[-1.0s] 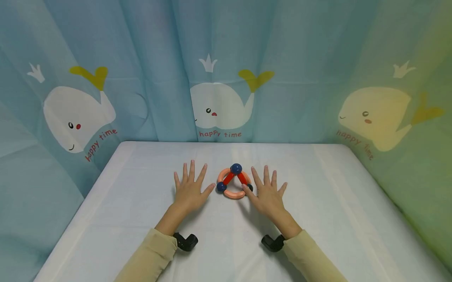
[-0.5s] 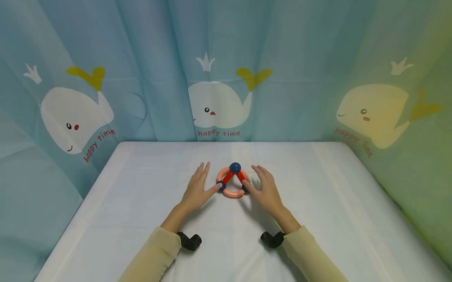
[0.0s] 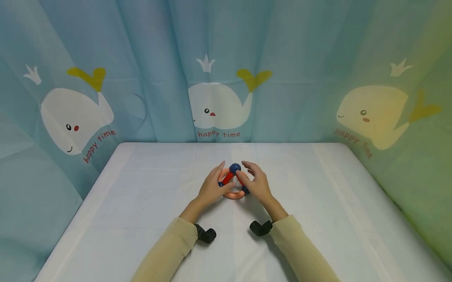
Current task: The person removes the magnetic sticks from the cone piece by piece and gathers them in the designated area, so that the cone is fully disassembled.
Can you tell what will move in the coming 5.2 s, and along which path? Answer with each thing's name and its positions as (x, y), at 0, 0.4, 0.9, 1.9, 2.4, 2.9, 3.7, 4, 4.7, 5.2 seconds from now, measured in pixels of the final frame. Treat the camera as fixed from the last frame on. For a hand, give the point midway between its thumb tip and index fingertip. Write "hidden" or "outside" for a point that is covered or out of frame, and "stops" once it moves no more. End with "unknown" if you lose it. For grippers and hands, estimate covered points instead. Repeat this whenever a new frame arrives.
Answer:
blue magnetic ball: (235, 168) (235, 169) (235, 170) (236, 174) (235, 174) (235, 175) (235, 174) (236, 173) (237, 177) (236, 181)
red magnetic stick: hidden hidden hidden (237, 188) (237, 188) (237, 187) (234, 187) (234, 188) (228, 187) (223, 188)
blue magnetic ball: (246, 190) (245, 190) (244, 191) (238, 201) (238, 201) (239, 201) (236, 202) (234, 202) (228, 202) (219, 201)
curved orange magnetic stick: (234, 196) (234, 196) (232, 197) (223, 199) (223, 199) hidden hidden hidden hidden hidden
curved orange magnetic stick: hidden hidden hidden hidden (245, 192) (245, 193) (244, 194) (243, 194) (240, 197) (234, 201)
left hand: (239, 172) (240, 175) (239, 176) (234, 177) (229, 178) (247, 188) (246, 188) (245, 188) (239, 188) (234, 189)
right hand: (248, 168) (243, 168) (242, 169) (244, 174) (246, 172) (244, 173) (242, 174) (243, 172) (244, 175) (243, 180)

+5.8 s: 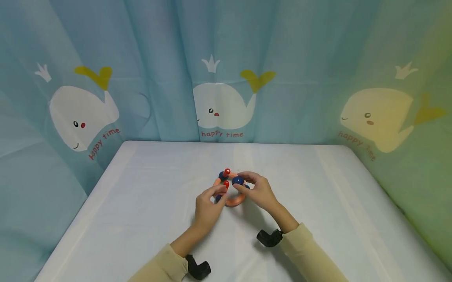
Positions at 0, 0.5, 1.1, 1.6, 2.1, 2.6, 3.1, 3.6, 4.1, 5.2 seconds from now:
blue magnetic ball: (238, 182) (232, 183) (240, 179) (240, 180) (247, 163) (262, 159) (260, 165) stops
left hand: (237, 190) (251, 195) (253, 187) (253, 185) (255, 185) (255, 184) (254, 185) (254, 186) (251, 188) (231, 194)
right hand: (245, 181) (241, 183) (246, 178) (247, 179) (256, 162) (269, 159) (268, 165) (266, 166) (267, 167) (253, 186)

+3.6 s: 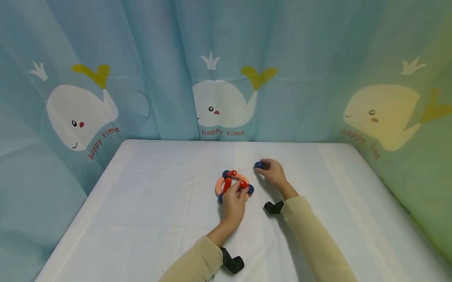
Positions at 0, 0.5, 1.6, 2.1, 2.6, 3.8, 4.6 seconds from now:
red magnetic stick: (227, 185) (227, 185) (227, 185) (227, 185) (227, 186) (250, 175) (262, 187)
left hand: (255, 186) (252, 188) (231, 194) (233, 195) (234, 196) (234, 197) (230, 195)
right hand: (267, 165) (268, 166) (254, 186) (237, 182) (234, 183) (259, 171) (269, 183)

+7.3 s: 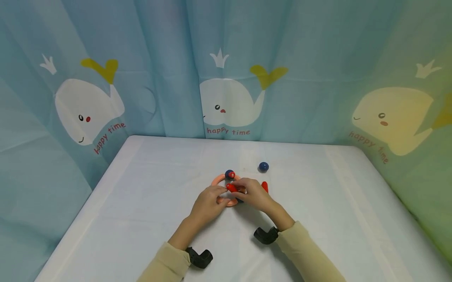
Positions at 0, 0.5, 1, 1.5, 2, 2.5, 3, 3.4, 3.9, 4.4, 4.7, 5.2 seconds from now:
red magnetic stick: (233, 189) (237, 191) (233, 193) (235, 192) (246, 183) (272, 181) (273, 189) stops
curved orange magnetic stick: (230, 203) (229, 205) (228, 206) (227, 207) (227, 207) (227, 207) (227, 207) (227, 207) (226, 207) (227, 207) (227, 208) (222, 206)
curved orange magnetic stick: (238, 178) (240, 182) (239, 186) (240, 191) stops
left hand: (238, 195) (244, 202) (241, 207) (244, 206) (245, 203) (244, 203) (244, 204) (244, 204) (244, 204) (244, 204) (244, 203) (239, 181)
right hand: (240, 191) (245, 192) (241, 196) (243, 194) (254, 185) (279, 184) (282, 189) (281, 190) (281, 189) (282, 187) (285, 185) (262, 182)

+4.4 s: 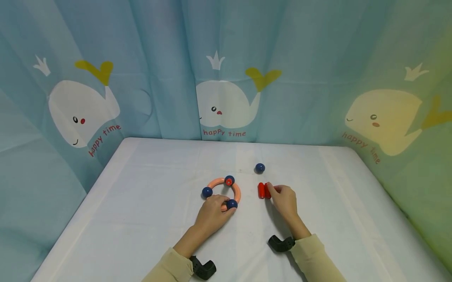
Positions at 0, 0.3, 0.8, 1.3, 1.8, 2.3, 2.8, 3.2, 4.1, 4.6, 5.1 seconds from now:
red magnetic stick: (229, 182) (229, 182) (229, 182) (229, 182) (228, 181) (236, 173) (271, 177) (281, 190) (273, 191) stops
left hand: (241, 205) (241, 204) (235, 182) (241, 180) (240, 181) (240, 181) (240, 181) (240, 181) (240, 180) (233, 200) (232, 209)
right hand: (278, 187) (281, 185) (259, 183) (240, 184) (238, 181) (243, 176) (277, 180) (290, 191) (284, 193) (273, 183) (242, 202)

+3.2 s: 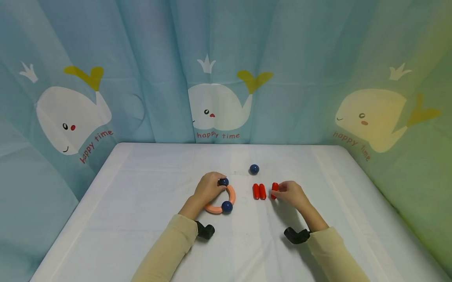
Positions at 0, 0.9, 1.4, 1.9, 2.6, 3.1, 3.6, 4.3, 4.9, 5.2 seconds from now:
blue magnetic ball: (223, 182) (224, 183) (223, 183) (223, 183) (224, 182) (223, 182) (224, 182) (220, 182) (216, 184) (212, 182)
blue magnetic ball: (201, 194) (201, 194) (201, 194) (201, 194) (202, 194) (202, 195) (203, 195) (201, 198) (203, 205) (201, 204)
curved orange magnetic stick: (210, 184) (210, 184) (210, 184) (210, 184) (210, 184) (210, 184) (210, 184) (208, 185) (206, 189) (202, 188)
curved orange magnetic stick: (232, 193) (232, 193) (232, 193) (232, 193) (231, 189) (231, 189) (231, 189) (230, 191) (228, 191) (224, 188)
left hand: (234, 182) (235, 182) (228, 201) (228, 210) (228, 212) (228, 213) (213, 192) (213, 197) (216, 206) (215, 205)
right hand: (284, 191) (278, 193) (267, 184) (237, 203) (233, 207) (235, 207) (228, 207) (218, 210) (217, 214) (217, 216)

